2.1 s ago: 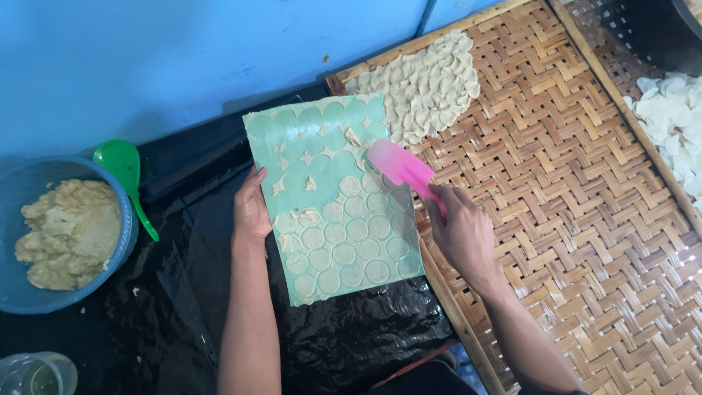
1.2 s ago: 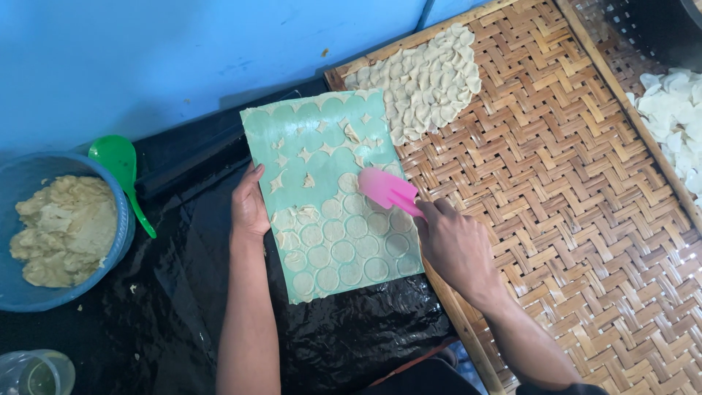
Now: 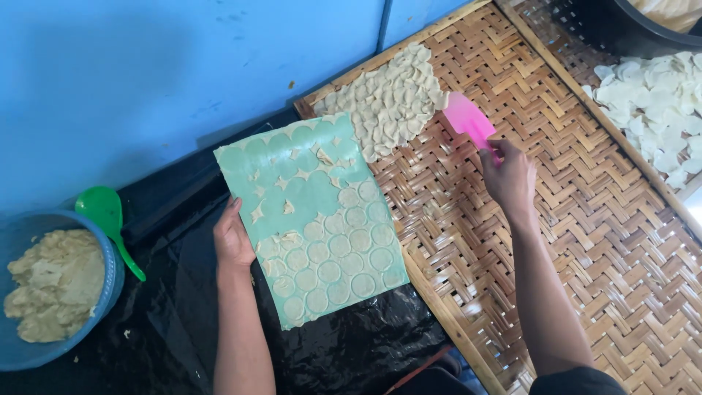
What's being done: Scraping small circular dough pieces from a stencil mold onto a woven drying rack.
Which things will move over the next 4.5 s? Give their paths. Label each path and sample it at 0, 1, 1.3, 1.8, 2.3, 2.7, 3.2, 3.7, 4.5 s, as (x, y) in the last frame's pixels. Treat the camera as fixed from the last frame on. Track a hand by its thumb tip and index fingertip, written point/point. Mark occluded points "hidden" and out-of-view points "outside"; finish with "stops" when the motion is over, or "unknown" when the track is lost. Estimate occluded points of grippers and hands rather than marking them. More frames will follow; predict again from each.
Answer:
pink spatula: (472, 123) (416, 181) (398, 206) (387, 209) (387, 208) (380, 193) (380, 168) (372, 178) (389, 203)
round dough piece: (444, 100) (432, 111) stops
left hand: (236, 201)/(248, 180) (217, 196)/(243, 179) (204, 193)/(244, 180) (210, 191)/(247, 179) stops
right hand: (484, 149)/(490, 142) (440, 215)/(444, 201) (420, 241)/(426, 226) (409, 240)/(412, 224) (409, 231)/(413, 215) (404, 218)/(406, 202) (406, 198)/(407, 182) (399, 202)/(397, 185) (414, 228)/(416, 213)

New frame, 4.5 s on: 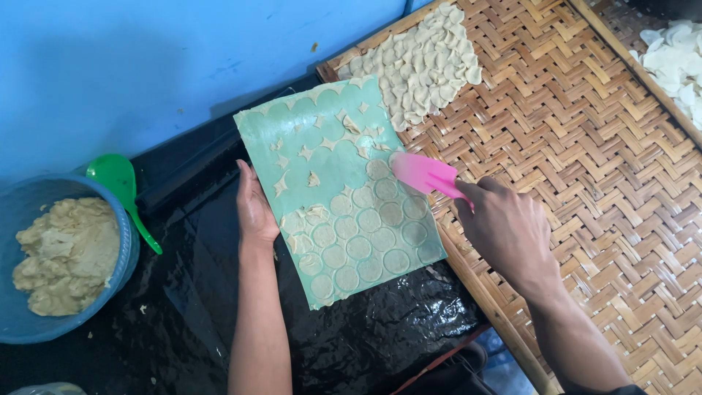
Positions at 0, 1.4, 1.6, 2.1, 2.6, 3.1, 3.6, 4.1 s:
pink spatula: (429, 176) (431, 155) (486, 120) (505, 108) (511, 101) (511, 111) (451, 167) (441, 162)
round dough piece: (377, 169) (388, 145) (447, 97) (473, 84) (478, 79) (473, 94) stops
right hand: (458, 202)/(458, 186) (467, 186)/(463, 176) (507, 155)/(504, 147) (518, 139)/(521, 135) (523, 136)/(527, 130) (524, 140)/(530, 131) (480, 195)/(482, 181) (472, 189)/(467, 172)

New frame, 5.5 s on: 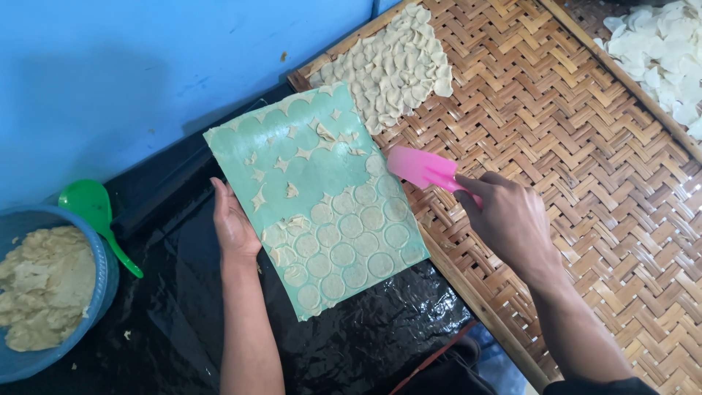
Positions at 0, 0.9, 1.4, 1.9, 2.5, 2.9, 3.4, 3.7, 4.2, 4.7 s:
pink spatula: (427, 170) (420, 173) (414, 169) (412, 164) (492, 98) (484, 95) (501, 90) (426, 169) (427, 175) (425, 175)
round dough piece: (376, 165) (376, 165) (373, 166) (368, 160) (462, 79) (453, 77) stops
right hand: (458, 195)/(457, 180) (450, 192)/(449, 182) (446, 189)/(447, 177) (447, 187)/(448, 176) (507, 130)/(513, 122) (502, 121)/(504, 116) (515, 122)/(520, 108) (463, 199)/(459, 182) stops

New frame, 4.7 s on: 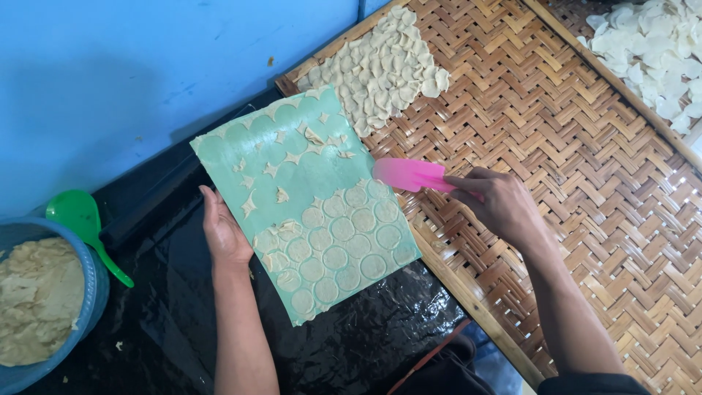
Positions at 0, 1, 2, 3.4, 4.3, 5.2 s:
pink spatula: (415, 176) (417, 172) (402, 173) (392, 144) (388, 177) (405, 173)
right hand: (453, 196)/(448, 181) (457, 192)/(453, 178) (443, 197)/(437, 178) (426, 168)/(421, 152) (430, 190)/(419, 176) (440, 193)/(440, 178)

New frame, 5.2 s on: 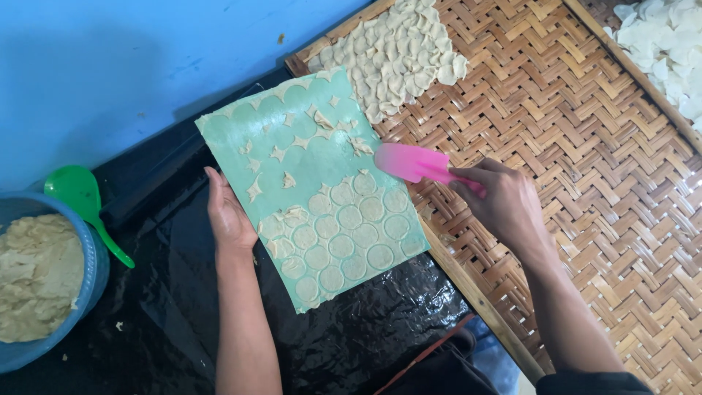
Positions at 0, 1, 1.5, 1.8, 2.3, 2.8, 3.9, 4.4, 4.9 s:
pink spatula: (417, 165) (401, 170) (401, 171) (398, 176) (405, 168) (399, 180) (400, 191) (311, 201) (328, 159)
round dough piece: (364, 184) (364, 184) (364, 184) (364, 187) (366, 186) (362, 188) (357, 203) (355, 197) (354, 191)
right hand: (452, 187)/(453, 172) (441, 181)/(437, 168) (441, 184)/(438, 172) (441, 189)/(440, 181) (447, 187)/(443, 171) (442, 193)/(439, 189) (440, 213)/(444, 199) (353, 220)/(356, 205) (358, 193)/(368, 188)

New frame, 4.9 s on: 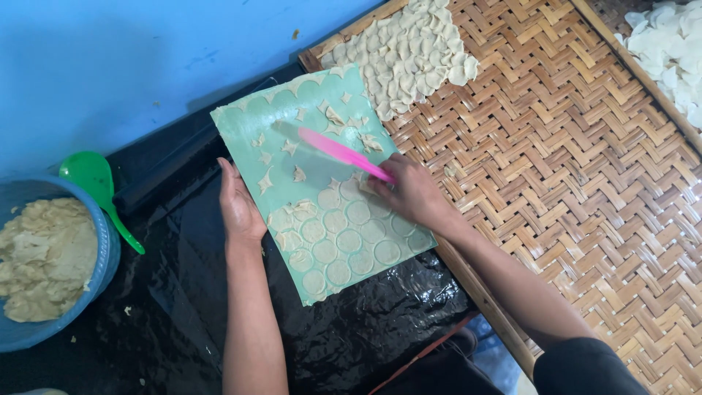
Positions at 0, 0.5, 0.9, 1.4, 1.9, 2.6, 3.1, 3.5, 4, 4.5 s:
pink spatula: (342, 153) (348, 132) (365, 125) (408, 185) (422, 180) (415, 159) (417, 164) (449, 129) (457, 110) (482, 94)
round dough piece: (366, 184) (375, 173) (375, 172) (375, 172) (375, 175) (377, 175) (383, 173) (418, 118) (425, 95) (423, 98)
right hand: (370, 186)/(380, 182) (381, 159)/(384, 149) (390, 163)/(401, 145) (454, 196)/(444, 181) (469, 192)/(455, 179) (450, 166)/(446, 155) (457, 172)/(449, 168) (479, 149)/(472, 154) (482, 130)/(481, 135) (509, 122)/(514, 119)

